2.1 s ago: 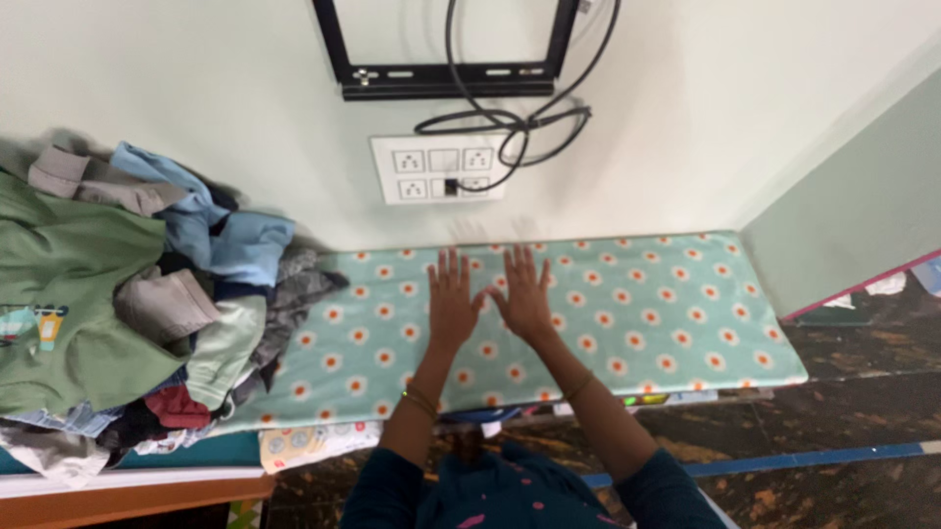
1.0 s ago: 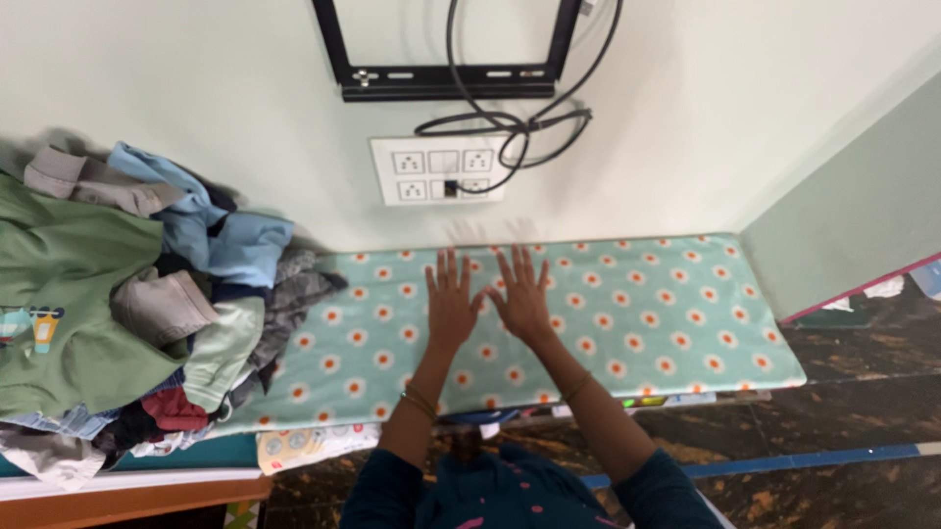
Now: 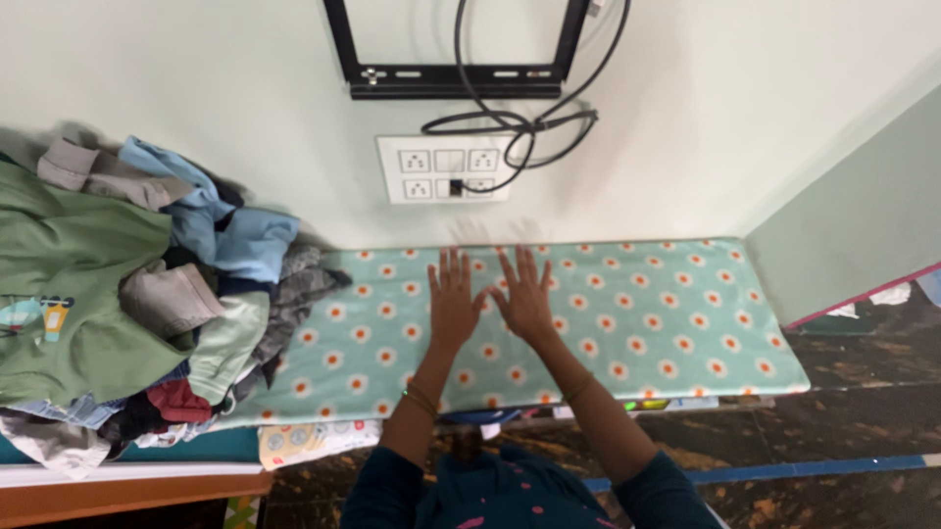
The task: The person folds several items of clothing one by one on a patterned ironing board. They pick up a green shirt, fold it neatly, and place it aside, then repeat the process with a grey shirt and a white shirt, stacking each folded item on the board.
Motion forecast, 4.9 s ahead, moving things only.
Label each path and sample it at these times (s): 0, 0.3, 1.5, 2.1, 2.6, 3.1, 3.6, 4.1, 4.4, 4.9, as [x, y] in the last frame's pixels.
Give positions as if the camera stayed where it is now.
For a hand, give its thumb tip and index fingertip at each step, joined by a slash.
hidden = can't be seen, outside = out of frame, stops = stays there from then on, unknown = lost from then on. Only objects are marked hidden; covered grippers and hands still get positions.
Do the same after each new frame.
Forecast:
green shirt with vehicle print: [66, 294] [66, 294] [66, 294] [37, 298] [29, 301] [113, 266] [197, 253] [226, 254] [269, 250] [419, 261]
left hand: [489, 288]/[463, 254] [482, 287]/[455, 252] [252, 308]/[205, 294] [62, 349]/[0, 355] [65, 347]/[4, 342] [85, 361]/[29, 332] [154, 332]/[116, 303] [257, 242]/[240, 216] [314, 220]/[304, 207] [367, 195]/[370, 186]
right hand: [488, 288]/[505, 252] [481, 288]/[495, 253] [254, 307]/[245, 268] [70, 340]/[9, 320] [55, 318]/[9, 315] [111, 225]/[73, 206] [238, 201]/[214, 191] [301, 285]/[310, 217] [341, 295]/[364, 231] [434, 231]/[444, 216]

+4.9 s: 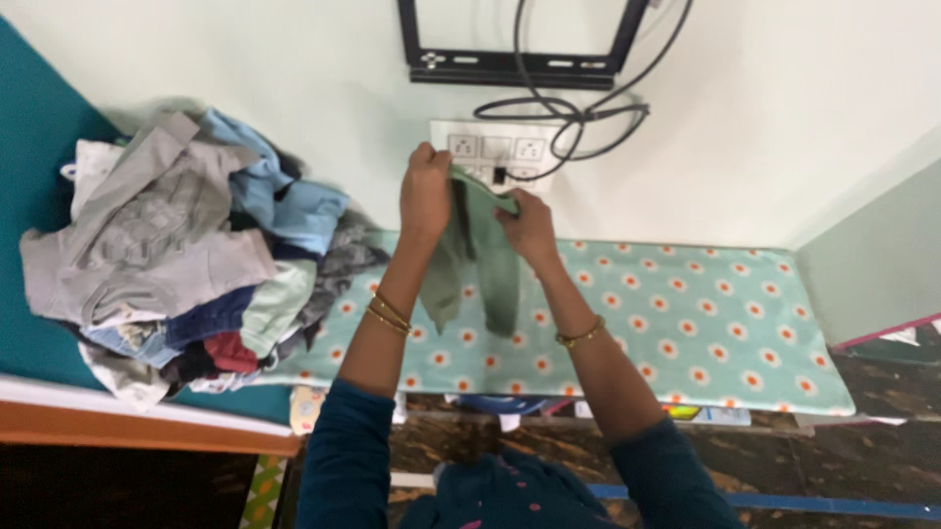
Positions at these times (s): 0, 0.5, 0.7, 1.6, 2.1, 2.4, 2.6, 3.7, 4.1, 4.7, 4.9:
green shirt with vehicle print: [473, 242] [552, 248] [591, 254] [586, 303] [533, 298] [519, 305] [512, 307] [516, 304] [516, 304] [507, 308] [507, 308]
left hand: [443, 169]/[446, 160] [520, 195]/[535, 174] [565, 182]/[576, 175] [553, 240]/[561, 237] [460, 266]/[463, 262] [438, 291]/[442, 288] [436, 301]/[436, 297] [501, 331]/[491, 298] [484, 321]/[466, 289] [446, 247]/[436, 268] [450, 253]/[435, 264]
right hand: [497, 212]/[507, 198] [596, 201]/[605, 198] [648, 210]/[657, 206] [575, 275]/[590, 269] [471, 322]/[480, 310] [450, 338]/[456, 324] [440, 348]/[447, 340] [521, 330]/[530, 300] [542, 306]/[558, 284] [554, 260]/[580, 234] [554, 263]/[572, 245]

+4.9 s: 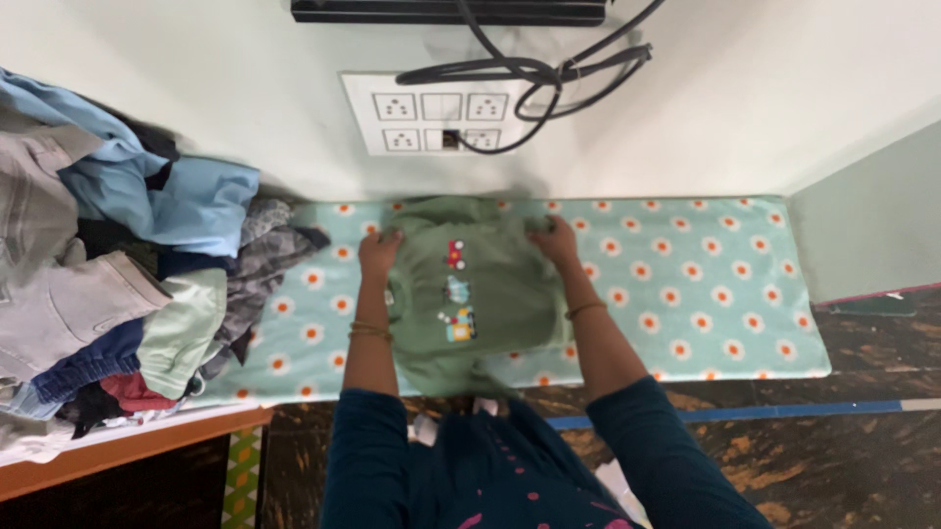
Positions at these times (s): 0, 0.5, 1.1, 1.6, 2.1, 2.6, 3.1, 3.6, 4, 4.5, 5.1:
left hand: [403, 229]/[386, 240] [395, 229]/[385, 218] [469, 298]/[456, 257] [457, 304]/[432, 265] [473, 313]/[467, 279] [459, 326]/[446, 288] [429, 359]/[449, 330] [415, 377]/[442, 342] [412, 334]/[419, 322] [408, 277]/[407, 273] [406, 282]/[399, 284]
right hand: [524, 232]/[545, 209] [546, 223]/[555, 209] [462, 293]/[467, 259] [508, 285]/[527, 251] [453, 311]/[462, 274] [511, 307]/[525, 270] [518, 367]/[507, 313] [536, 337]/[526, 327] [545, 312]/[534, 302] [542, 285]/[555, 268] [553, 299]/[565, 274]

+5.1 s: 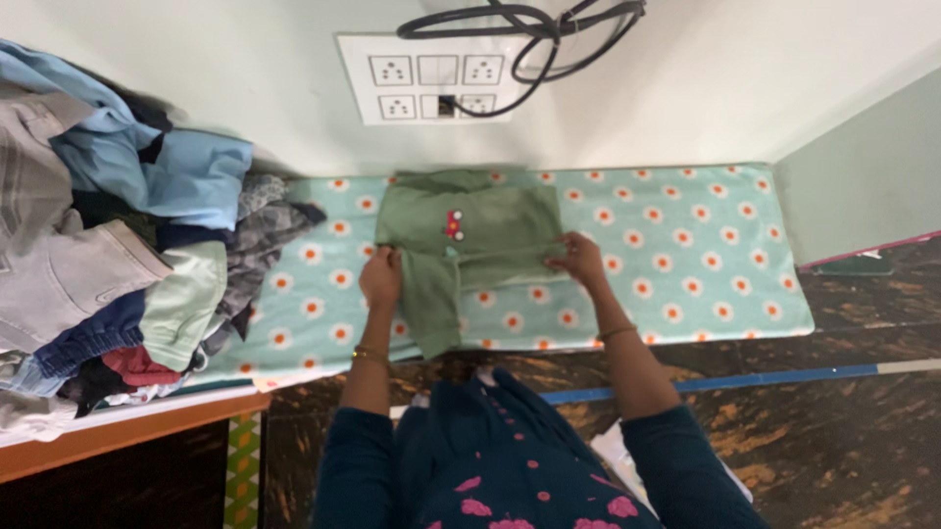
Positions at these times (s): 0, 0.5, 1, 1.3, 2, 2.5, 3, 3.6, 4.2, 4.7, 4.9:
left hand: [398, 251]/[391, 254] [457, 289]/[449, 258] [456, 293]/[446, 258] [424, 287]/[436, 254] [390, 278]/[385, 248] [393, 279]/[387, 252] [405, 278]/[393, 267] [400, 273]/[399, 271] [427, 287]/[429, 278] [460, 290]/[457, 256] [461, 293]/[455, 256]
right hand: [545, 264]/[557, 239] [461, 295]/[460, 268] [503, 297]/[511, 255] [484, 302]/[497, 264] [433, 340]/[420, 328] [470, 224]/[469, 211] [486, 183]/[489, 173] [527, 229]/[519, 226] [508, 273]/[512, 270] [467, 309]/[463, 266] [473, 309]/[473, 264]

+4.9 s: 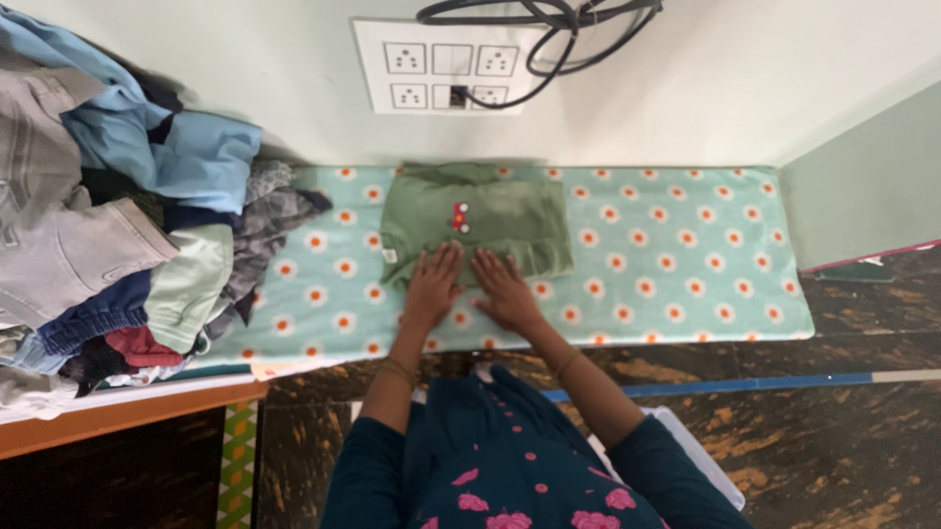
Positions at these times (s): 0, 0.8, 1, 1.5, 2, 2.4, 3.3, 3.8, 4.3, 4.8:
left hand: [463, 287]/[459, 250] [426, 208]/[416, 194] [395, 174]/[379, 169] [401, 161]/[399, 166] [396, 187]/[395, 173] [434, 210]/[410, 208] [412, 173]/[411, 141] [438, 229]/[423, 220] [424, 229]/[410, 203] [421, 238]/[409, 178]
right hand: [474, 303]/[476, 259] [511, 223]/[511, 207] [522, 190]/[519, 178] [518, 179]/[521, 176] [529, 200]/[532, 201] [526, 236]/[531, 229] [509, 198]/[509, 196] [517, 233]/[511, 225] [481, 238]/[481, 233] [460, 194]/[460, 170]

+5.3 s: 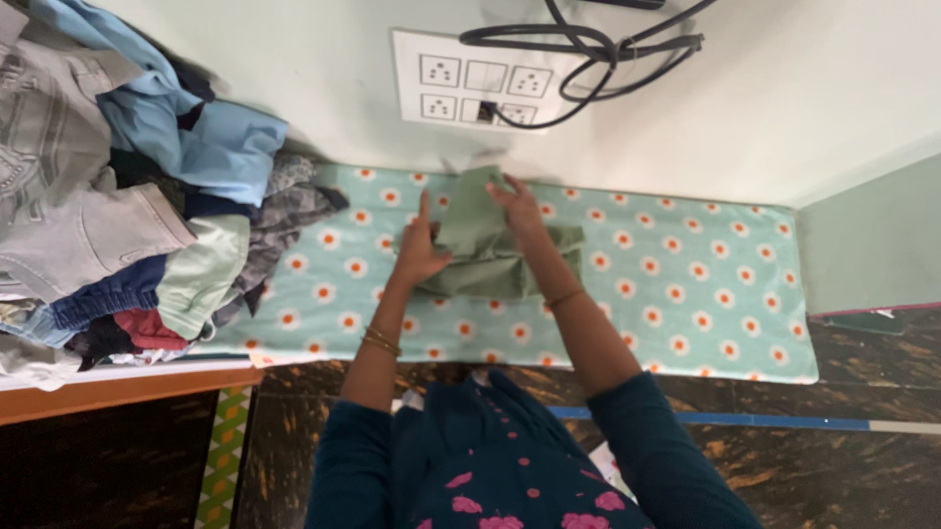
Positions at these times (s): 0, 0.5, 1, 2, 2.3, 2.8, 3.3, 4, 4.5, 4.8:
green shirt with vehicle print: [491, 250] [492, 254] [494, 260] [490, 260] [490, 260] [492, 256] [492, 256] [441, 267] stops
left hand: [447, 254]/[420, 193] [433, 248]/[434, 233] [446, 271]/[446, 263] [470, 275]/[453, 236] [462, 275]/[446, 238] [508, 284]/[504, 253] [502, 282]/[498, 262] [405, 231]/[430, 239] [393, 257]/[389, 254] [412, 261]/[396, 267]
right hand: [490, 187]/[499, 178] [520, 212]/[527, 177] [552, 259]/[541, 259] [505, 274]/[514, 239] [511, 271]/[519, 240] [553, 241]/[596, 245] [545, 236]/[566, 228] [424, 241]/[445, 229] [465, 232]/[457, 219] [463, 252]/[460, 223]

